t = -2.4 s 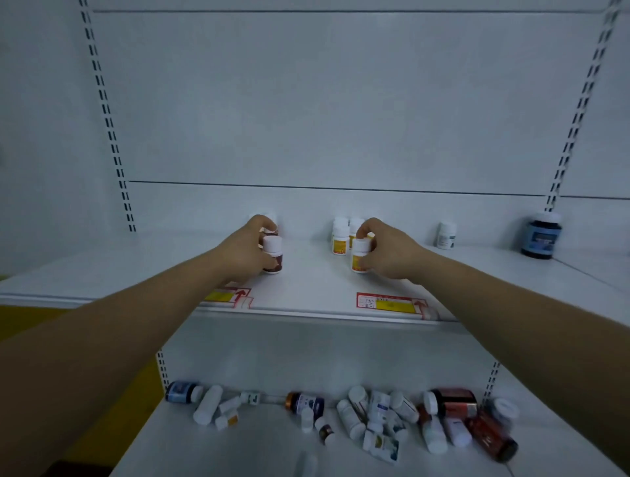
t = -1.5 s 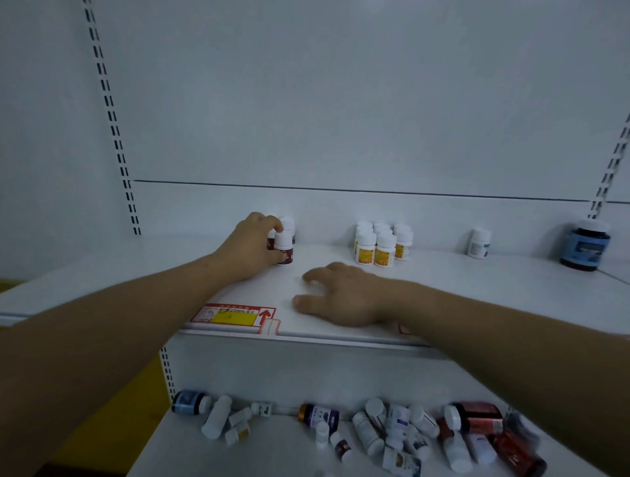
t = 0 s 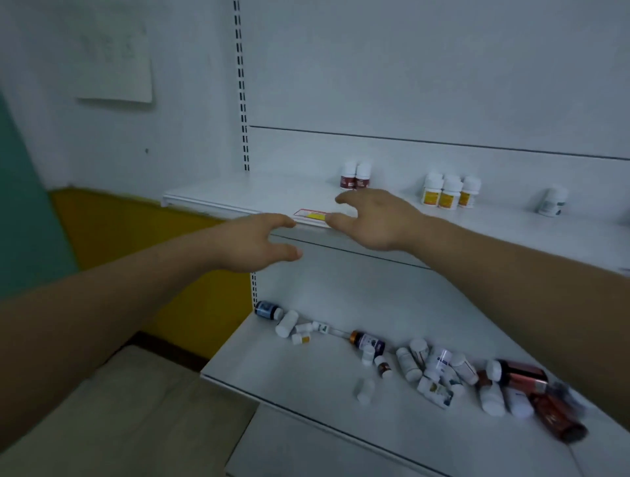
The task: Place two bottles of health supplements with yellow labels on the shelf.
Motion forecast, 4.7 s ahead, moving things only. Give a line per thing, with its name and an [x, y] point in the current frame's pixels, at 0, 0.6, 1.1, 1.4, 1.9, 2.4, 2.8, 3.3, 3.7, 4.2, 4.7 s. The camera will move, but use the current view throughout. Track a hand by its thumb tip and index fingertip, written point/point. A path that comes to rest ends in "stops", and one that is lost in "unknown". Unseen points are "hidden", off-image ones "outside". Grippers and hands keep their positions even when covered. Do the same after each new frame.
small white bottle with yellow label: [301, 338] [301, 338] [301, 338] [305, 338] [308, 350] [320, 287] [498, 259] outside [590, 234] [572, 221] [566, 222]
small white bottle with green label: [365, 391] [365, 391] [358, 384] [354, 380] [344, 349] [377, 290] [551, 256] outside [612, 230] [569, 207] [570, 201]
left hand: [304, 246]/[297, 217] [296, 398]/[290, 364] [311, 357]/[297, 335] [309, 346]/[301, 329] [308, 343]/[313, 331] [319, 291]/[334, 259] [492, 268]/[522, 222] [628, 262]/outside [589, 241]/[601, 214] [571, 226]/[580, 204] [564, 228]/[577, 200]
right hand: [326, 213]/[336, 198] [345, 356]/[353, 333] [350, 396]/[350, 385] [353, 384]/[352, 374] [346, 353]/[339, 329] [375, 290]/[375, 267] [558, 256]/[572, 219] outside [620, 236]/[626, 211] [578, 213]/[584, 194] [573, 202]/[580, 181]

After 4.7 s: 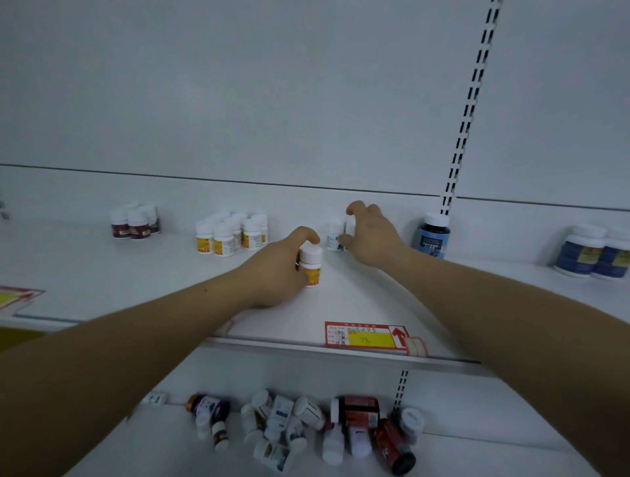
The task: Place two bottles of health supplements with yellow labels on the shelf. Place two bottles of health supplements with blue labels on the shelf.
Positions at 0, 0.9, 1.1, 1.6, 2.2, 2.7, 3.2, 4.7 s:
small white bottle with yellow label: [310, 266] [244, 241] stops
dark bottle with light blue label: [82, 390] [82, 390] [82, 390] [82, 390] [82, 390] [82, 390] [83, 390] [87, 459]
white bottle with navy and gold label: [102, 407] [102, 407] [102, 407] [102, 407] [102, 407] [102, 407] [92, 411] outside
left hand: [309, 272]/[319, 241] [241, 242]/[244, 221] [244, 243]/[244, 221] [136, 320]/[142, 276] outside outside [51, 408]/[65, 373] [30, 450]/[83, 463]
right hand: [339, 237]/[348, 215] [247, 288]/[272, 265] [248, 287]/[272, 264] [179, 275]/[205, 254] outside/[5, 434] [38, 428]/[73, 403] [73, 431]/[90, 399] outside/[153, 463]

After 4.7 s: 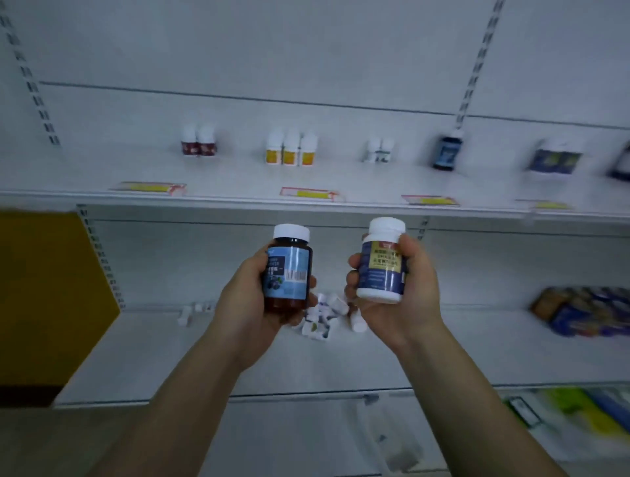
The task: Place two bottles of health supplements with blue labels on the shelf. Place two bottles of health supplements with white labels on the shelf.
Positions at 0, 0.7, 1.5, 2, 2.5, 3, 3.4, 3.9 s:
dark bottle with light blue label: [288, 269] [547, 185] [468, 154] stops
white bottle with navy and gold label: [382, 261] outside [527, 167] [528, 167] [570, 166] [571, 161] stops
left hand: [271, 254]/[305, 258] [568, 193]/[565, 155] [472, 161]/[469, 126] [464, 158]/[459, 123] [587, 194]/[548, 182] [591, 187]/[551, 175] [570, 228]/[528, 197] [395, 379]/[353, 344]
right hand: [391, 237]/[359, 245] outside [536, 160]/[535, 135] [538, 159]/[536, 135] [582, 161]/[579, 140] [580, 154]/[580, 131] [522, 163]/[506, 133] [373, 290]/[354, 254]

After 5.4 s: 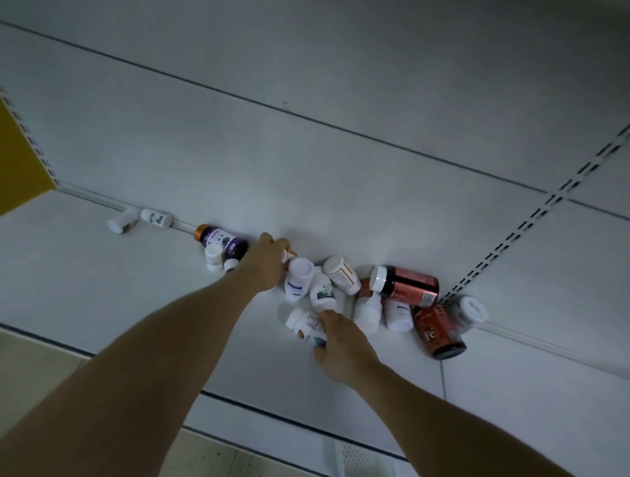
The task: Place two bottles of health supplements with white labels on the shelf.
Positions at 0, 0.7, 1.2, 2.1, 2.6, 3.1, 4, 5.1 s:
white bottle with gold emblem and blue leaf label: [308, 328] [280, 399] hidden hidden hidden hidden hidden hidden
right hand: [314, 340]/[318, 314] [238, 398]/[265, 282] unknown

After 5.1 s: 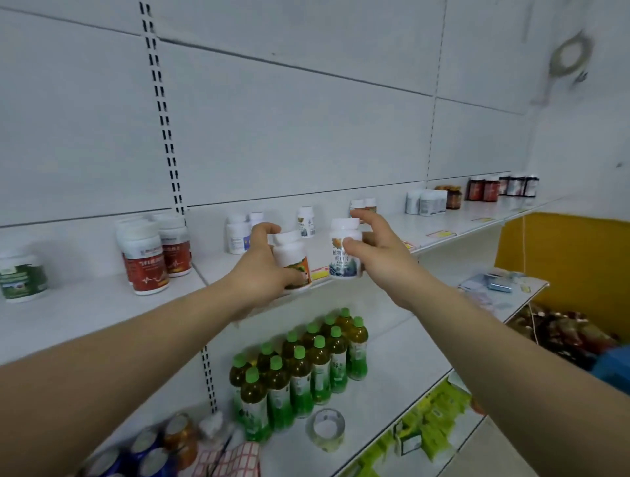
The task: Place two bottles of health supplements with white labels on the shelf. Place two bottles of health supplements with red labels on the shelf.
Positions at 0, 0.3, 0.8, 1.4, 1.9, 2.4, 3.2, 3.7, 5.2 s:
white bottle with orange label: [291, 260] [307, 237] [317, 234] [319, 233] [319, 233] [358, 222] [377, 215] [369, 212] hidden
white bottle with gold emblem and blue leaf label: [345, 249] [347, 230] [337, 219] [340, 219] [325, 218] [322, 215] [322, 215] [322, 215] hidden
left hand: [307, 276]/[283, 229] [319, 251]/[302, 216] [328, 242]/[310, 212] [329, 241]/[310, 212] [328, 241]/[311, 213] [367, 228]/[349, 201] [384, 224]/[369, 200] [380, 222]/[357, 198] outside
right hand: [342, 235]/[349, 207] [342, 224]/[345, 204] [330, 219]/[328, 205] [309, 215]/[303, 202] [317, 216]/[313, 201] [364, 214]/[360, 207] [397, 223]/[389, 219] [398, 223]/[390, 218] outside

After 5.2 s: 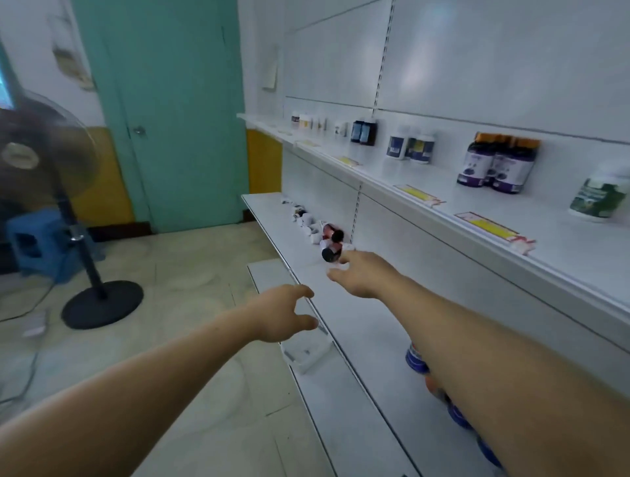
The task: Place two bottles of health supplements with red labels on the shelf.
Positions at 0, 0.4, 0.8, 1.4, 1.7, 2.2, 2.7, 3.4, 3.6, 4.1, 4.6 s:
dark bottle with red Fe label: [333, 233] [333, 233] [333, 233] [333, 233] [333, 232] [324, 219] [273, 189] [281, 228] [284, 286] outside hidden
dark bottle with red Fe label: [332, 252] [332, 252] [332, 252] [332, 252] [333, 248] [326, 233] [279, 194] [263, 266] [232, 362] hidden hidden
left hand: [319, 318]/[314, 290] [310, 263]/[308, 253] [289, 233]/[294, 227] [305, 233]/[313, 229] [320, 235]/[331, 226] [318, 215]/[320, 207] [268, 166]/[279, 177] [265, 206]/[288, 198] [267, 250]/[301, 240] outside unknown
right hand: [327, 269]/[341, 257] [326, 244]/[339, 242] [311, 223]/[321, 228] [324, 231]/[332, 235] [322, 245]/[338, 241] [326, 226]/[322, 228] [268, 183]/[279, 189] [247, 234]/[267, 236] [217, 315]/[232, 310] unknown

